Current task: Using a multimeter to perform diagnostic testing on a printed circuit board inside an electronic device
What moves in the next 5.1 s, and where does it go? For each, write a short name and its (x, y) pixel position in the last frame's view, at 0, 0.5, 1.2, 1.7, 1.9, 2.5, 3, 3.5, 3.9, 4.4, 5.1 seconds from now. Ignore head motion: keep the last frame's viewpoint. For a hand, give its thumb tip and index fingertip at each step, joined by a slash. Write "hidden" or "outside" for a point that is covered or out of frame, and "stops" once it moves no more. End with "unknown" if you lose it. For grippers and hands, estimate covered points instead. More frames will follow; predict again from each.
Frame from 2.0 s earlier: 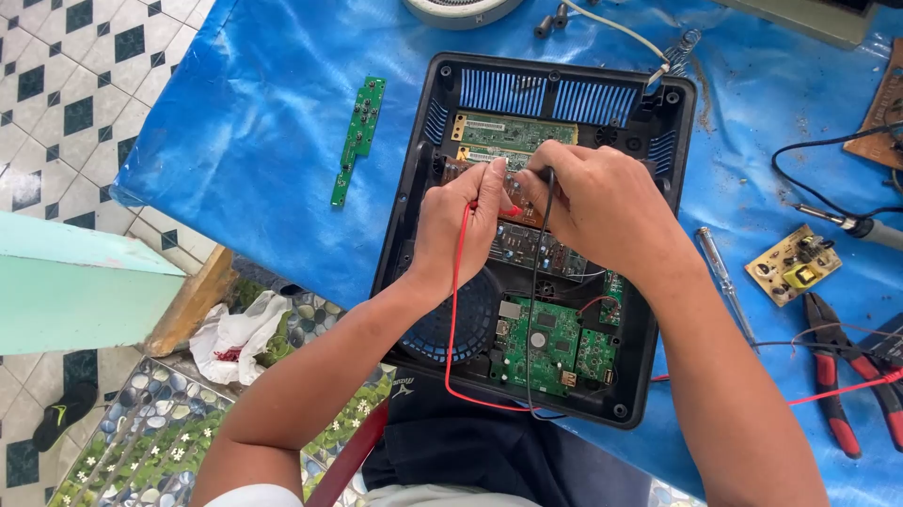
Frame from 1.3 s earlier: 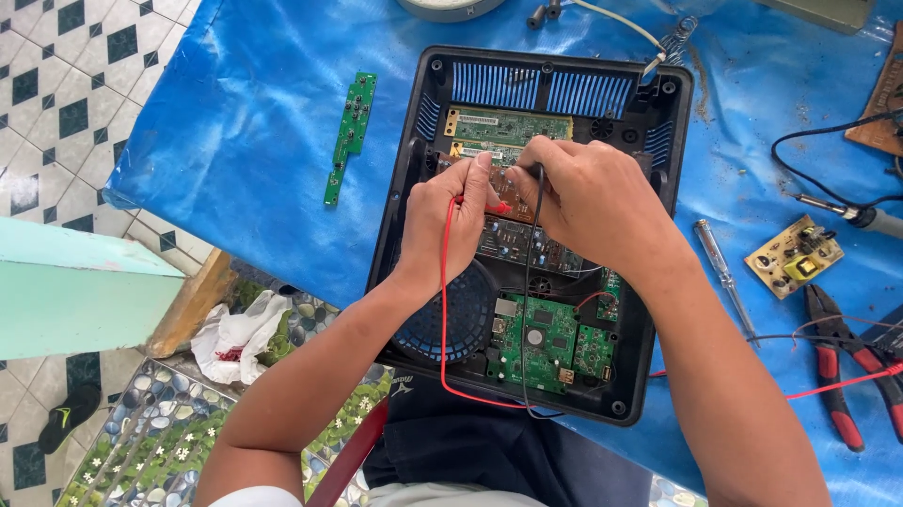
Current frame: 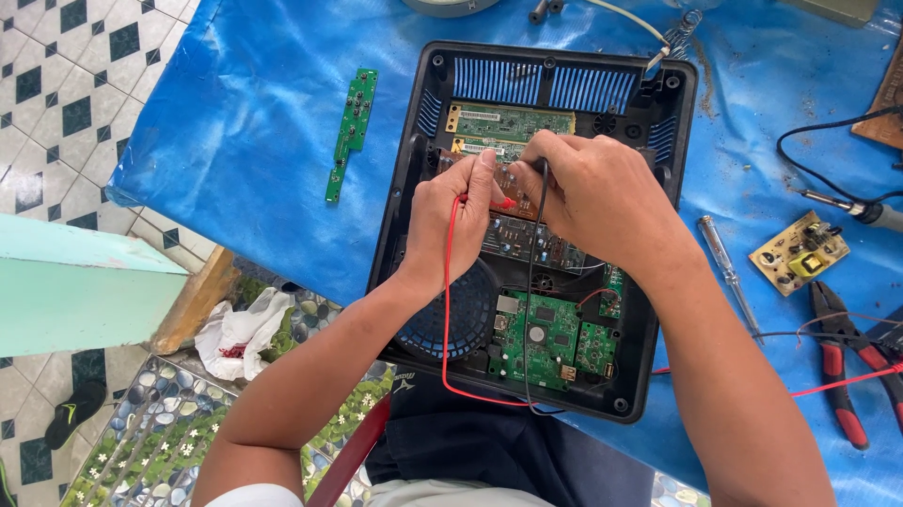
red multimeter probe: (504, 203) (508, 205) (507, 206) (509, 205) (512, 204) (519, 197) (519, 184) (514, 168) (509, 166) stops
black multimeter probe: (539, 166) (541, 166) (541, 167) (542, 166) (542, 167) (566, 151) (576, 134) (568, 137) (562, 141) stops
left hand: (489, 155)/(504, 204) (492, 155)/(508, 204) (492, 157)/(508, 206) (492, 157)/(508, 208) (494, 158)/(508, 209) (498, 161)/(512, 207) (500, 143)/(510, 190) (495, 127)/(503, 175) stops
right hand: (522, 169)/(526, 173) (524, 170)/(529, 174) (523, 171)/(529, 176) (529, 171)/(533, 175) (529, 171)/(533, 174) (546, 153)/(561, 163) (551, 133)/(565, 139) (544, 137)/(556, 139) (539, 140)/(552, 144) stops

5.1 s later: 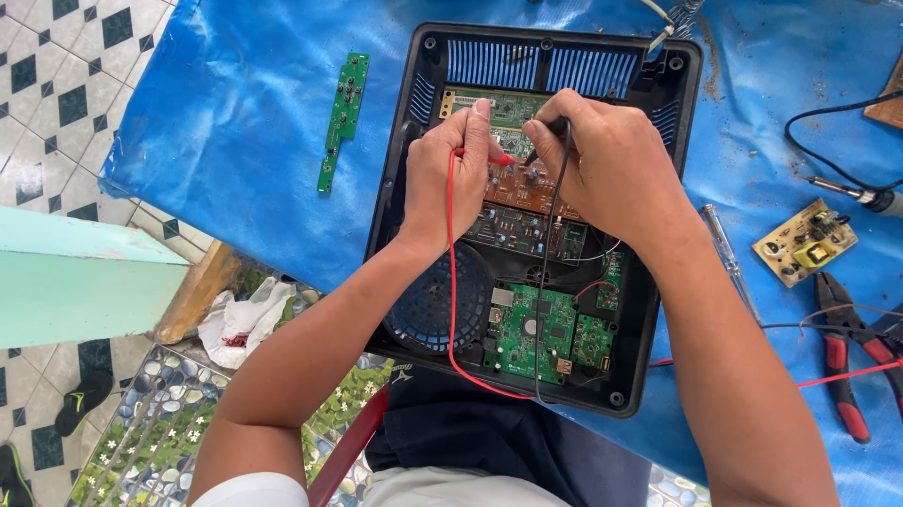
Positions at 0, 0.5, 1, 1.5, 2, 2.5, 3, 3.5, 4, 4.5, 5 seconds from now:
red multimeter probe: (501, 161) (505, 162) (506, 164) (506, 165) (506, 165) (508, 171) (507, 171) (507, 171) (506, 171) (519, 177) (531, 178)
black multimeter probe: (555, 130) (554, 129) (554, 131) (550, 135) (553, 132) (553, 132) (554, 133) (539, 144) (526, 153) (563, 134) (566, 133)
left hand: (484, 108)/(495, 162) (487, 111)/(500, 162) (492, 114)/(496, 168) (492, 115)/(499, 166) (492, 115)/(499, 166) (496, 125)/(501, 171) (493, 122)/(500, 171) (492, 121)/(497, 169) (494, 124)/(498, 170) (500, 133)/(510, 179) (519, 136)/(524, 179)
right hand: (529, 128)/(546, 132) (530, 131)/(545, 132) (529, 129)/(543, 134) (526, 135)/(543, 139) (528, 131)/(543, 134) (528, 131)/(543, 135) (530, 132)/(545, 137) (521, 141)/(538, 145) (519, 146)/(536, 156) (542, 131)/(564, 137) (547, 134)/(565, 142)

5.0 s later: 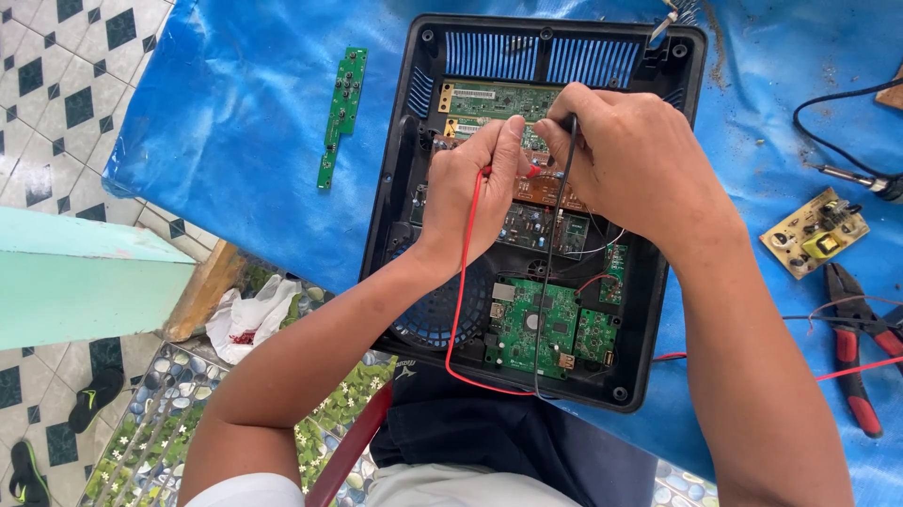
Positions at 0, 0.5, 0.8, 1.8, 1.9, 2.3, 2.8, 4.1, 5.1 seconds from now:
red multimeter probe: (531, 170) (535, 153) (530, 155) (535, 147) (534, 148) (533, 148) (525, 158) stops
left hand: (518, 128)/(524, 172) (522, 111)/(525, 158) (517, 107)/(523, 157) (538, 59)/(529, 136) (537, 60)/(527, 135) (534, 59)/(527, 132) (521, 68)/(526, 150) (527, 84)/(528, 155) (527, 84)/(526, 155)

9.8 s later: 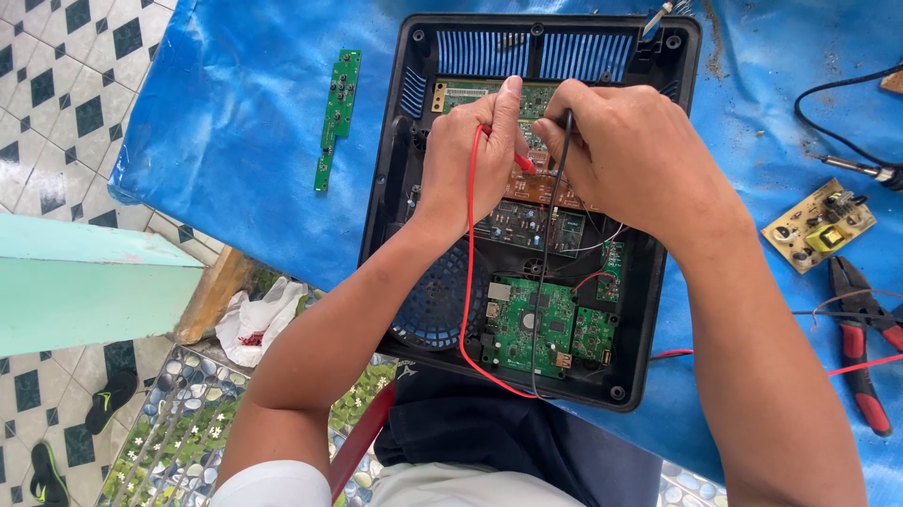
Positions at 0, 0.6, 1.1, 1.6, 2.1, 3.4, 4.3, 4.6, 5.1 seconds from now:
red multimeter probe: (525, 163) (528, 163) (529, 164) (531, 165) (531, 166) (537, 149) (546, 157) (553, 151) (560, 160)
black multimeter probe: (563, 121) (560, 121) (560, 122) (566, 121) (564, 120) (587, 115) (585, 114) (596, 112) (602, 110)
left hand: (518, 87)/(526, 156) (520, 86)/(528, 157) (521, 87)/(528, 158) (524, 89)/(528, 159) (524, 90)/(529, 156) (523, 86)/(537, 149) (535, 95)/(549, 159) (536, 91)/(551, 153) (548, 97)/(560, 161)
right hand: (548, 125)/(567, 129) (546, 128)/(561, 129) (546, 128)/(561, 131) (550, 124)/(567, 131) (550, 124)/(565, 129) (573, 118)/(589, 117) (574, 119)/(590, 116) (579, 116)/(594, 117) (588, 113)/(603, 113)

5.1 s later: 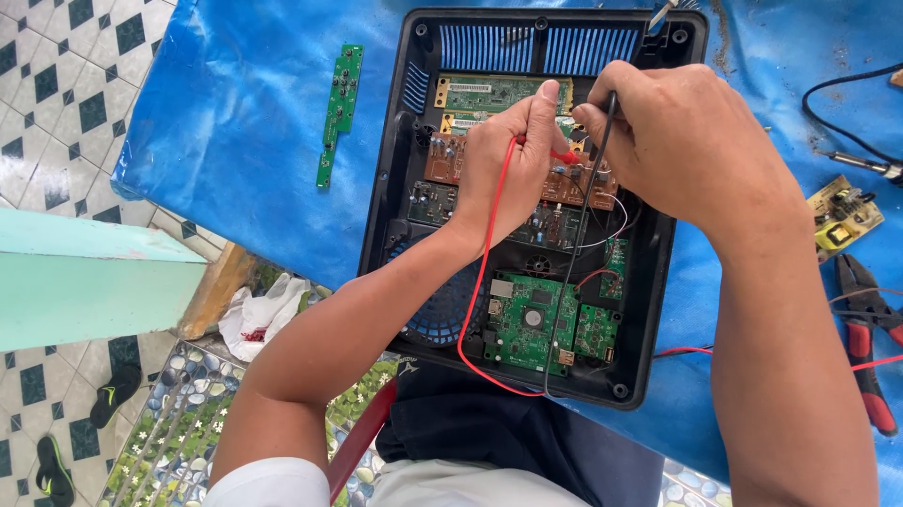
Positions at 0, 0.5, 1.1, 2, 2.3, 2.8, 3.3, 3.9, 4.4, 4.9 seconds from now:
red multimeter probe: (566, 156) (570, 157) (575, 156) (587, 163) stops
black multimeter probe: (608, 106) (605, 106) (616, 102) (621, 104) (628, 105) (630, 104) (632, 102) (624, 102) stops
left hand: (554, 93)/(565, 158) (555, 93)/(566, 159) (561, 93)/(574, 159) (581, 100)/(589, 160) (577, 100)/(588, 163) stops
right hand: (594, 109)/(609, 109) (593, 109)/(607, 114) (605, 106)/(620, 106) (611, 108)/(632, 113) (617, 110)/(632, 108) (616, 109)/(635, 110) (620, 106)/(639, 108) (614, 106)/(626, 113) stops

